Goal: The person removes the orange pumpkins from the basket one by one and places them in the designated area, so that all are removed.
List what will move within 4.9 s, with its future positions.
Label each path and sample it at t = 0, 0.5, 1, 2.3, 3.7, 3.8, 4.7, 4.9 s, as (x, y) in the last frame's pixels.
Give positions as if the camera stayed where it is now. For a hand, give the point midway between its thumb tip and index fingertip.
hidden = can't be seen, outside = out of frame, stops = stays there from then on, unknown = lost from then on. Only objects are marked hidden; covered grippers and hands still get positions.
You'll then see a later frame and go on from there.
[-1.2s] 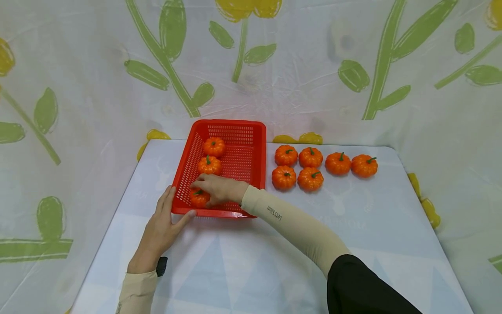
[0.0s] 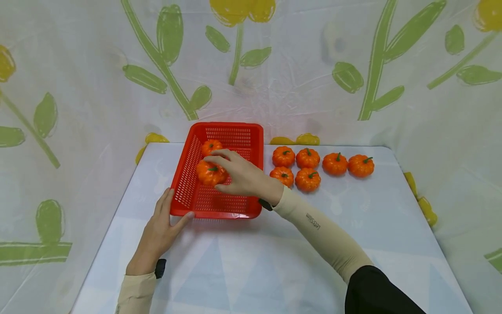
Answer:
small orange pumpkin: (211, 173) (244, 168) (270, 170) (279, 203) stops
right hand: (208, 175) (237, 170) (266, 173) (276, 206) (274, 204) (275, 201) (239, 165) (224, 156)

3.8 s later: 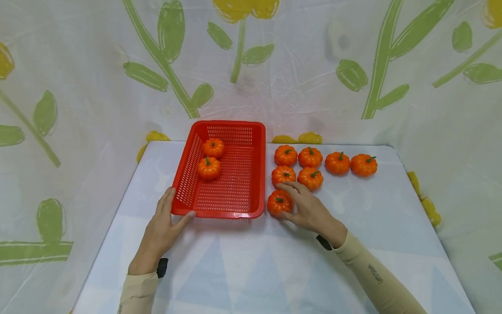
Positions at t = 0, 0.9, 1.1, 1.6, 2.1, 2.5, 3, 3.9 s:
right hand: (277, 201) (241, 164) (226, 155) (196, 144) (199, 145) (200, 154) (201, 163) (202, 166)

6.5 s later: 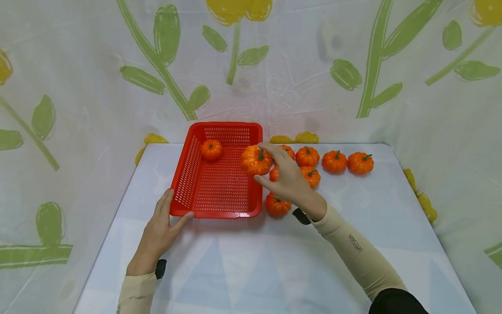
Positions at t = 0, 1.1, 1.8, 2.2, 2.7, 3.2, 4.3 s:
small orange pumpkin: (256, 160) (310, 195) (307, 203) stops
right hand: (254, 162) (310, 197) (307, 204) (307, 201) (306, 202) (307, 196) (249, 158)

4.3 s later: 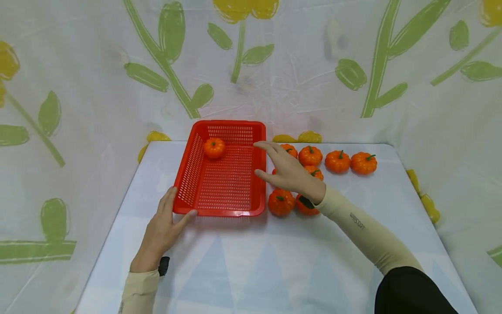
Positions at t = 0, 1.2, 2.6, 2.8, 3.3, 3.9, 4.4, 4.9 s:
small orange pumpkin: (214, 148) (214, 148) (212, 149) (212, 152) (213, 154) (215, 147) (214, 144) (236, 144)
right hand: (253, 158) (211, 133) (208, 149) (207, 151) (208, 153) (210, 146) (209, 143) (231, 144)

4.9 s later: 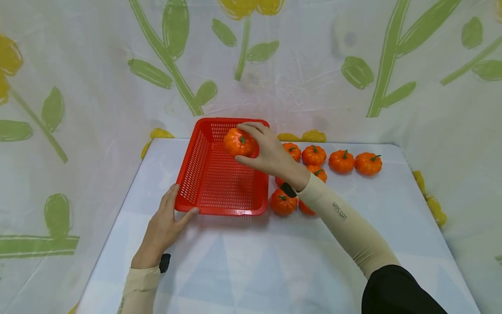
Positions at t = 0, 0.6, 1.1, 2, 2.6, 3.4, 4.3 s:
small orange pumpkin: (239, 143) (278, 159) (291, 186) (282, 227) (281, 231) stops
right hand: (234, 143) (274, 160) (289, 191) (278, 231) (276, 235) (276, 234) (334, 178)

